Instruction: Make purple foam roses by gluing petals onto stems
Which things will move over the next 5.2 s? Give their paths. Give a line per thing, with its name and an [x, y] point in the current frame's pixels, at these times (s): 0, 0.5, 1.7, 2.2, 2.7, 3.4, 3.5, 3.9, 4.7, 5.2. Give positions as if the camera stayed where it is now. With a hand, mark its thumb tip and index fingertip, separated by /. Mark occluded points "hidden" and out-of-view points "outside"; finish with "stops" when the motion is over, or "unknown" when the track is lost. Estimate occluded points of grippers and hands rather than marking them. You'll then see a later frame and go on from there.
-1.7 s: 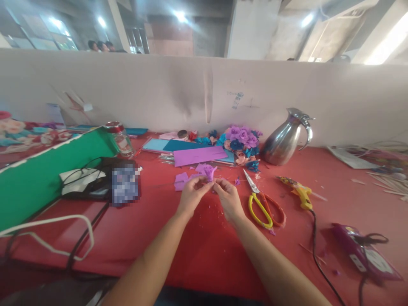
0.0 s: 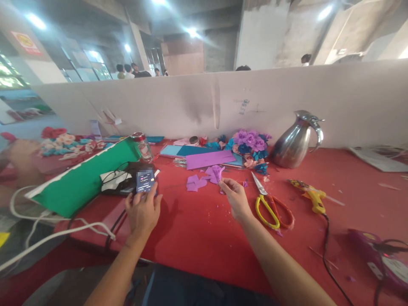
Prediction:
purple foam rose: [217, 174] [216, 175] [215, 176] [215, 181] [215, 180] [218, 185] [218, 185] [218, 183] [213, 176] [214, 175]
left hand: [160, 195]/[156, 185] [161, 187]/[157, 178] [216, 187]/[218, 182] [214, 185]/[216, 181] [214, 184]/[216, 182] [215, 185]/[217, 184] [215, 185]/[217, 184] [214, 185]/[217, 183] [211, 181]/[210, 183] [213, 183]/[213, 189]
right hand: [219, 182]/[219, 184] [218, 182]/[218, 185] [215, 186]/[214, 188] [215, 186]/[215, 187] [222, 182]/[221, 187] [224, 182]/[222, 186] [223, 182]/[222, 185] [224, 181]/[221, 183] [225, 182]/[225, 181] [214, 188]/[216, 183]

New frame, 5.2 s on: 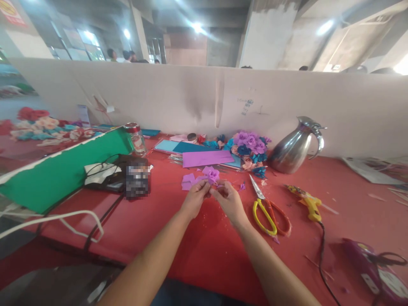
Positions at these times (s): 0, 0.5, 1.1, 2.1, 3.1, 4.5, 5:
purple foam rose: [213, 176] [216, 179] [212, 177] [212, 183] [217, 187] [214, 179] [215, 183]
left hand: [212, 184]/[211, 190] [215, 187]/[215, 193] [211, 185]/[211, 188] [212, 185]/[215, 181] [214, 187]/[216, 185] [212, 184]/[213, 181] [211, 185]/[211, 182]
right hand: [212, 190]/[214, 185] [214, 188]/[214, 186] [215, 189]/[214, 184] [222, 183]/[220, 185] [229, 183]/[227, 181] [224, 185]/[222, 190] [227, 181]/[222, 189]

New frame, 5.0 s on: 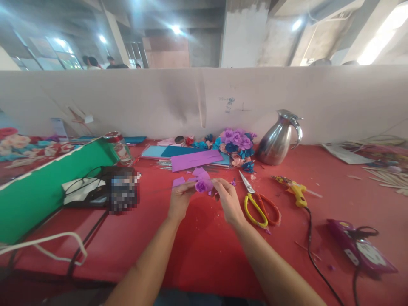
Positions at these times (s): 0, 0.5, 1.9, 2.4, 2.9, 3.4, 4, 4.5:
left hand: [200, 187]/[200, 184] [201, 189]/[201, 186] [203, 185]/[206, 180] [204, 185]/[205, 181] [209, 189]/[209, 181] [205, 185]/[206, 179] [206, 186]/[207, 181] [209, 189]/[212, 185]
right hand: [214, 182]/[210, 190] [211, 185]/[207, 183] [205, 189]/[203, 186] [208, 188]/[205, 185] [210, 189]/[205, 184] [213, 183]/[207, 183] [217, 180]/[213, 184] [216, 182]/[211, 181]

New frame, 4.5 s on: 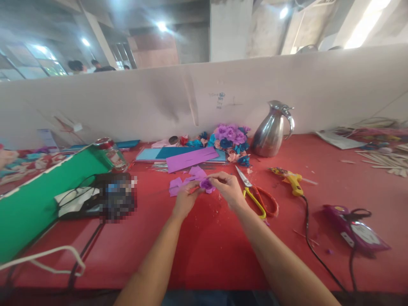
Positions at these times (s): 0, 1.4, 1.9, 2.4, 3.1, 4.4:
purple foam rose: [206, 184] [201, 181] [200, 180] [200, 181] [199, 180] [196, 177]
left hand: [205, 187]/[208, 184] [201, 185]/[201, 179] [199, 184]/[198, 179] stops
right hand: [211, 180]/[206, 180] [208, 184]/[206, 184] [209, 181]/[207, 187] [204, 187]/[203, 194] [202, 188]/[201, 194] [208, 187]/[203, 183]

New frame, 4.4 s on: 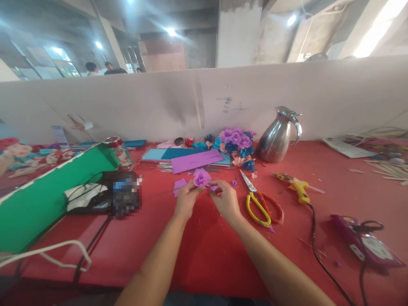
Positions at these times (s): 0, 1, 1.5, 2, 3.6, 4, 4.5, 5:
purple foam rose: [201, 178] [178, 175] [178, 171] [186, 180] [195, 185] [199, 190] stops
yellow hot glue gun: [297, 185] [297, 185] [297, 185] [297, 185] [296, 183] [299, 173] [297, 180] [237, 208]
purple foam petal: hidden [189, 188] [188, 190] [203, 185] [209, 204] [207, 208] stops
left hand: [204, 186]/[203, 182] [186, 178]/[184, 175] [184, 177]/[183, 177] [201, 185]/[199, 186] [208, 200]/[208, 199] [206, 203]/[205, 202] stops
right hand: [212, 189]/[208, 185] [195, 191]/[193, 191] [197, 192]/[192, 193] [204, 185]/[207, 189] [294, 193]/[296, 187] [289, 190]/[290, 186] [289, 184]/[291, 184] [228, 218]/[237, 228]

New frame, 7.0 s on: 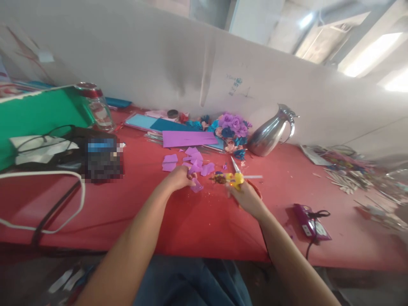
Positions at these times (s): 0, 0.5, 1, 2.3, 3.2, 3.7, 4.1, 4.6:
purple foam rose: [194, 169] [190, 162] [196, 166] [200, 154] [206, 157] stops
yellow hot glue gun: [232, 179] [271, 177] [277, 174] stops
purple foam petal: [197, 187] [201, 179] [205, 175] [217, 157] [215, 157] [214, 158] [213, 157] [210, 158]
left hand: [192, 184]/[194, 181] [198, 174]/[198, 175] [201, 174]/[202, 169] [207, 165]/[205, 164] [211, 168]/[209, 166] [211, 168]/[210, 165] [209, 168]/[209, 167] [206, 168]/[206, 168]
right hand: [226, 183]/[230, 192] [269, 168]/[271, 172] [201, 176]/[202, 180] [222, 157]/[214, 162] [218, 158]/[211, 166] [217, 159]/[208, 164] [217, 162]/[208, 165] [213, 163]/[211, 162]

